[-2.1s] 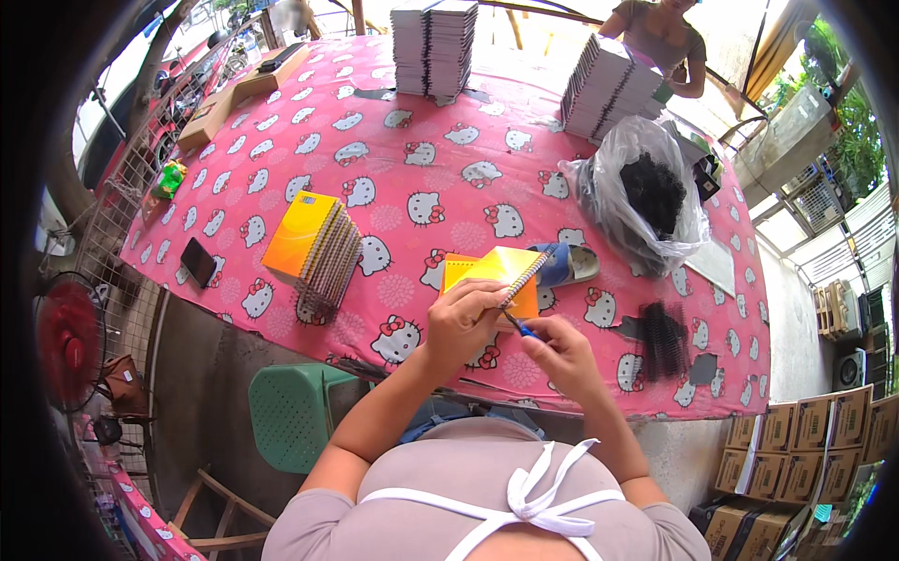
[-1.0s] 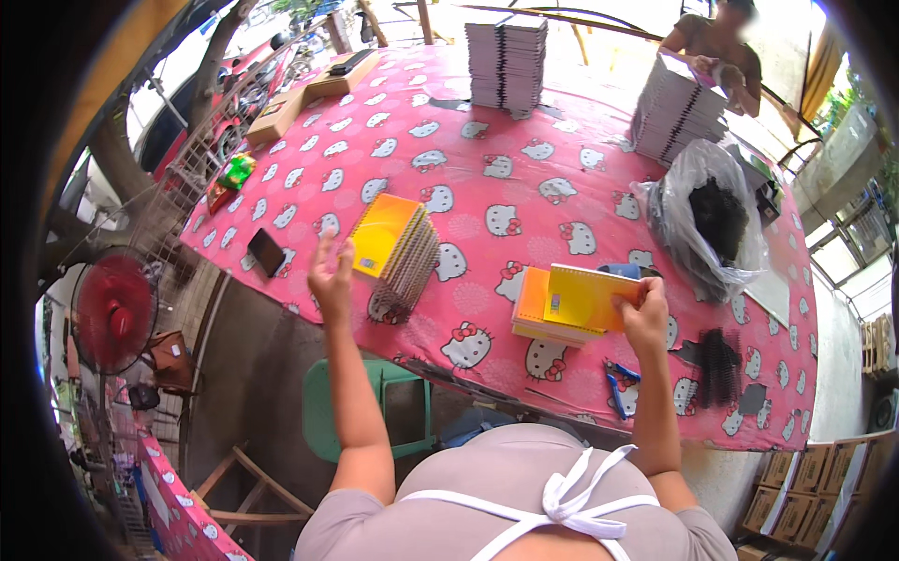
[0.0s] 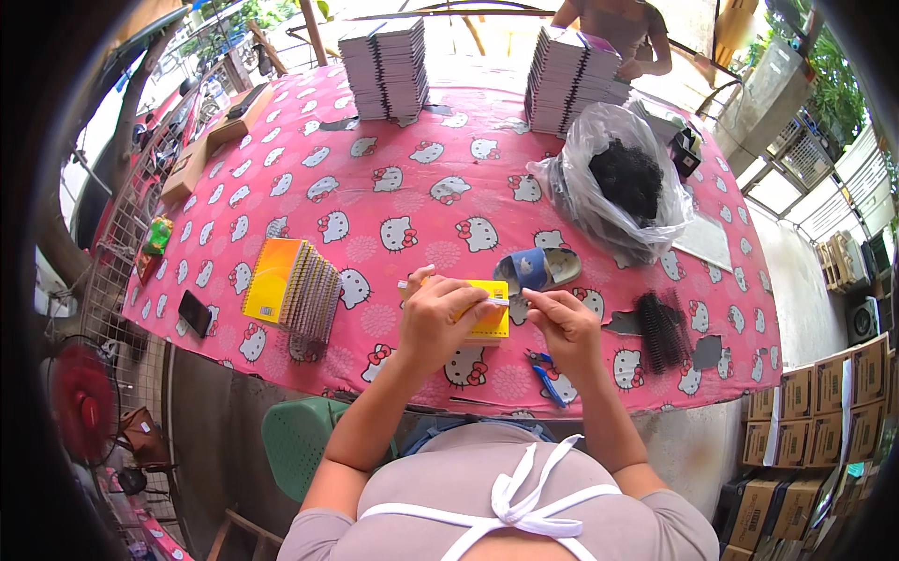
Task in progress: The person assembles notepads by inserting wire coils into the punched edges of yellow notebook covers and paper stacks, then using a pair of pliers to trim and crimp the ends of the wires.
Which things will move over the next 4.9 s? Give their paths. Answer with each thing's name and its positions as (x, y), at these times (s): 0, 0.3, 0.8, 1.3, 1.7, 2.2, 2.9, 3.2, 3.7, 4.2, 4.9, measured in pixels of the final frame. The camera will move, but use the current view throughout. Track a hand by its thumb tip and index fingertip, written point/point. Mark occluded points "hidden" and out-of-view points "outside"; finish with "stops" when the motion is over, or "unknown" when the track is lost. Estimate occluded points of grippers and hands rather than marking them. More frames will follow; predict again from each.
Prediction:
blue slide sandal: (538, 268) (538, 268) (538, 268) (538, 268) (527, 271) (617, 246) (487, 248) (496, 251) (541, 273) stops
yellow notebook: (459, 296) (460, 300) (456, 303) (451, 304) (461, 303) (469, 300) (468, 306) (470, 307) (478, 298) (463, 320) (374, 416)
black wire coil: (541, 306) (540, 308) (527, 304) (521, 306) (537, 302) (556, 297) (505, 289) (501, 290) (483, 273) (459, 284) (383, 378)
left hand: (489, 306)/(481, 299) (491, 309)/(482, 300) (484, 311)/(480, 295) (480, 312)/(475, 295) (491, 310)/(488, 299) (495, 310)/(482, 291) (432, 297)/(424, 272) (429, 296)/(424, 273) (434, 291)/(431, 271) (424, 300)/(429, 275) (357, 391)/(348, 381)
right hand: (531, 318)/(529, 295) (526, 314)/(522, 295) (505, 313)/(510, 294) (495, 312)/(504, 301) (550, 261)/(541, 248) (574, 253)/(573, 240) (505, 260)/(498, 237) (503, 274)/(494, 252) (578, 256)/(582, 223) (439, 296)/(438, 277) (355, 386)/(368, 387)

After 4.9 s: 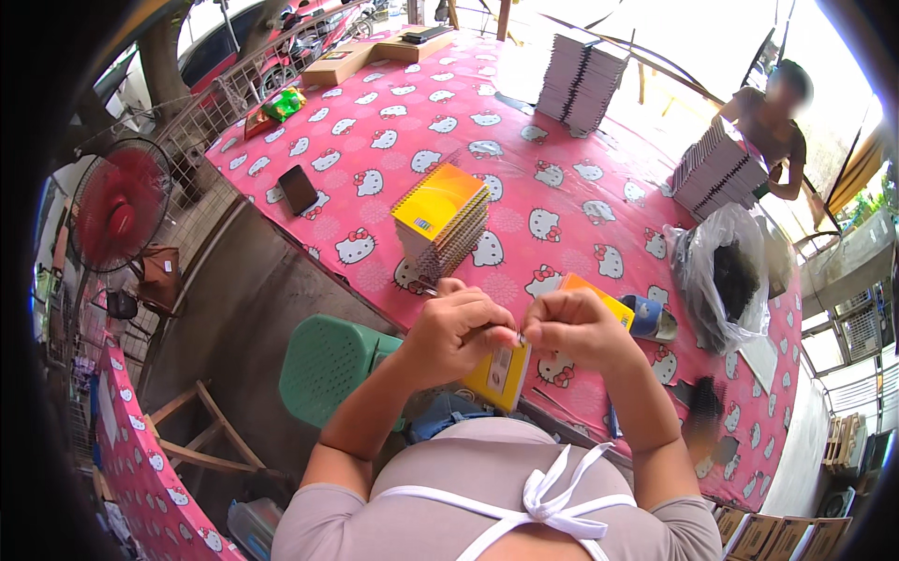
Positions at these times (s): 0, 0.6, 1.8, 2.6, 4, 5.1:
yellow notebook: (499, 367) (451, 190) (441, 196) stops
yellow notebook: (598, 302) (598, 302) (604, 318) (647, 295) (649, 281) (620, 304)
black wire coil: (517, 338) (475, 219) (458, 210) (458, 210) (458, 210) hidden
left hand: (515, 336)/(507, 324) (345, 192)/(365, 176) (564, 301)/(573, 298) (594, 259)/(569, 216) (578, 289)/(532, 254) (597, 301)/(607, 260)
right hand: (526, 330)/(530, 338) (477, 159)/(478, 140) (629, 325)/(621, 328) (660, 306)/(662, 291) (644, 287)/(636, 263) (613, 315)/(625, 311)

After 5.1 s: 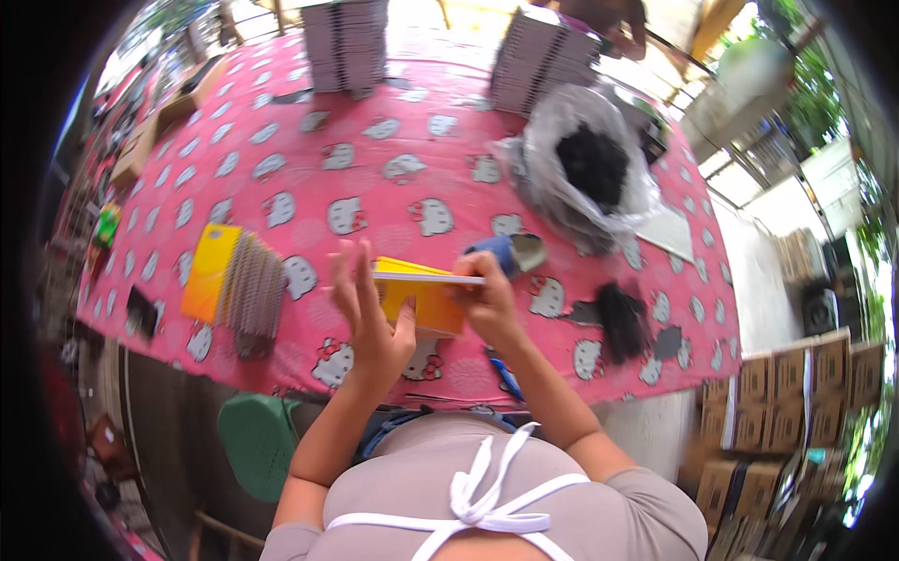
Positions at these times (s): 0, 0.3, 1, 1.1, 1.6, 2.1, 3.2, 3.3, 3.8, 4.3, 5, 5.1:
blue slide sandal: (507, 255) (507, 255) (507, 255) (507, 255) (507, 255) (507, 255) (505, 259) (511, 246) (535, 250) (455, 226) (498, 257) (498, 257)
yellow notebook: (419, 297) (422, 286) (431, 293) (431, 295) (430, 292) (429, 288) (431, 282) (440, 282) (435, 285) (435, 293) (423, 246) (419, 285)
black wire coil: hidden hidden (529, 296) (528, 292) (529, 284) (521, 288) (524, 291) (530, 292) (503, 284) (448, 270) (470, 249) (452, 287)
left hand: (411, 290)/(390, 245) (453, 288)/(454, 280) (458, 291)/(455, 283) (460, 294)/(455, 284) (462, 294)/(455, 283) (454, 296)/(450, 279) (448, 295)/(449, 276) (459, 296)/(455, 276) (455, 291)/(449, 262) (397, 276)/(391, 252) (439, 322)/(432, 324) (430, 345)/(433, 335)
right hand: (447, 288)/(457, 278) (580, 288)/(598, 279) (507, 297)/(505, 281) (509, 289)/(508, 272) (511, 284)/(502, 267) (484, 296)/(490, 274) (532, 276)/(526, 243) (532, 266)/(534, 237) (513, 256)/(508, 231) (478, 249)/(475, 228) (507, 378)/(530, 350) (509, 376)/(530, 348)

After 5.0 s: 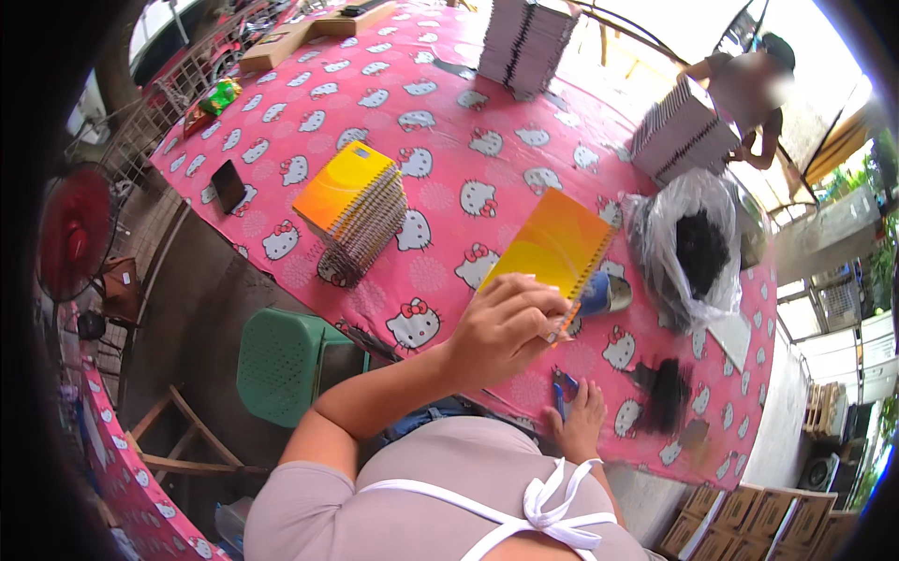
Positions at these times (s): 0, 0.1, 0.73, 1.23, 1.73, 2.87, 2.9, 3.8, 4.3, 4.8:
blue-handled pliers: (562, 388) (564, 388) (566, 375) (563, 379) (576, 388) (601, 389) stops
yellow notebook: (552, 255) (524, 287) (531, 300) (533, 300) (357, 155) (342, 184) stops
yellow notebook: (555, 324) (555, 324) (555, 324) (555, 324) (555, 324) (531, 300) (526, 295) (538, 290) stops
black wire coil: (589, 275) (551, 302) (549, 318) (550, 318) (381, 176) (363, 196) stops
left hand: (548, 325)/(546, 324) (517, 343)/(527, 335) (539, 345)/(526, 330) (542, 346)/(529, 338) (304, 154)/(296, 169) (505, 299)/(506, 235) (501, 300)/(505, 235) (558, 303)/(561, 295) (556, 302)/(561, 284) (547, 299)/(552, 284)
right hand: (552, 403)/(584, 385) (555, 401)/(583, 384) (549, 385)/(576, 357) (550, 384)/(563, 365) (573, 381)/(590, 369) (538, 303)/(564, 299) (532, 301)/(558, 296) (596, 318)/(602, 303) (587, 313)/(592, 297) (573, 305)/(585, 300)

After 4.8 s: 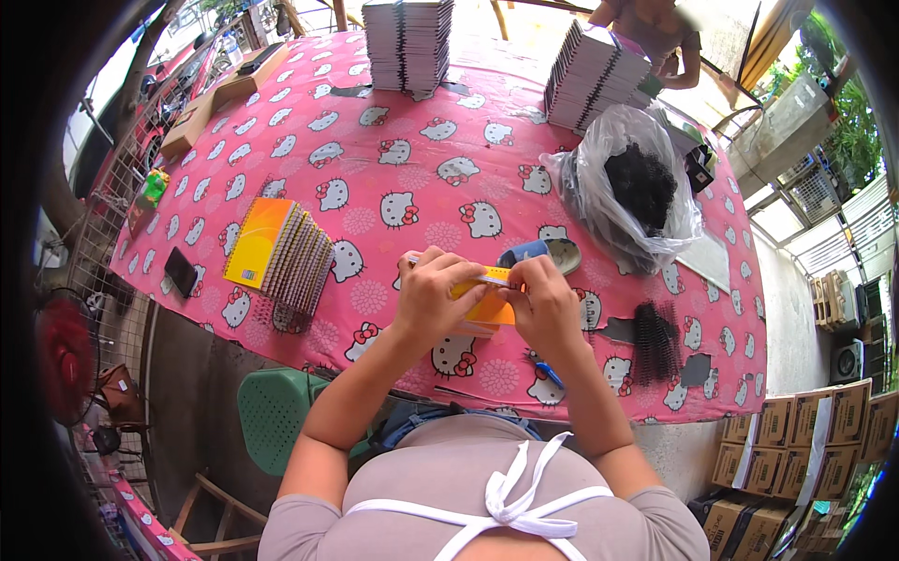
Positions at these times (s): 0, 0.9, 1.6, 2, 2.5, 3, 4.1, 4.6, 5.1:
blue-handled pliers: (545, 369) (545, 369) (545, 369) (545, 369) (541, 350) (491, 363) (521, 372) stops
blue slide sandal: (541, 257) (586, 226) (541, 233) (517, 240) (527, 254) stops
yellow notebook: (466, 282) (475, 286) (471, 295) (480, 293) (458, 284) (459, 292) (258, 249) (256, 240) (256, 240)
yellow notebook: (490, 307) (490, 307) (490, 307) (490, 307) (490, 307) (490, 307) (490, 307) (480, 282) (471, 279)
black wire coil: (534, 292) (558, 302) (502, 280) (492, 269) (486, 292) (486, 298) (279, 252) (276, 245) (276, 245)
left hand: (480, 288)/(480, 271) (485, 298)/(479, 274) (440, 273)/(430, 245) (440, 278)/(436, 256) (474, 325)/(472, 314) (466, 328)/(465, 317) (295, 209)/(311, 185) (450, 269)/(460, 219) (490, 283)/(493, 270)
right hand: (506, 286)/(517, 277) (563, 259)/(562, 233) (527, 252)/(519, 234) (547, 255)/(548, 224) (539, 364)/(551, 337) (503, 355)/(491, 355) (541, 299)/(549, 291) (508, 282)/(523, 278) (577, 322)/(584, 306)

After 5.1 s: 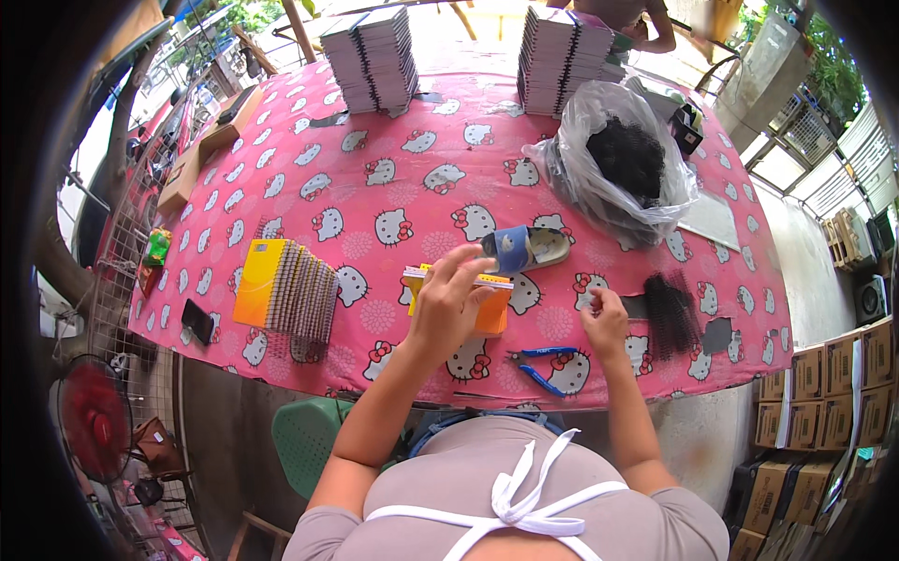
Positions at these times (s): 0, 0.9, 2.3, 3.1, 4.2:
blue slide sandal: (525, 250) (525, 250) (546, 213) (479, 243) (473, 294)
black wire coil: (596, 299) (529, 296) (540, 295) (496, 281) (461, 270)
left hand: (486, 284)/(486, 271) (488, 300)/(484, 288) (482, 301)/(473, 282) (442, 277)/(427, 257) (445, 282)/(439, 260)
right hand: (586, 307)/(590, 290) (519, 298)/(517, 277) (547, 243)/(550, 226) (516, 265)/(499, 244) (468, 286)/(468, 255)

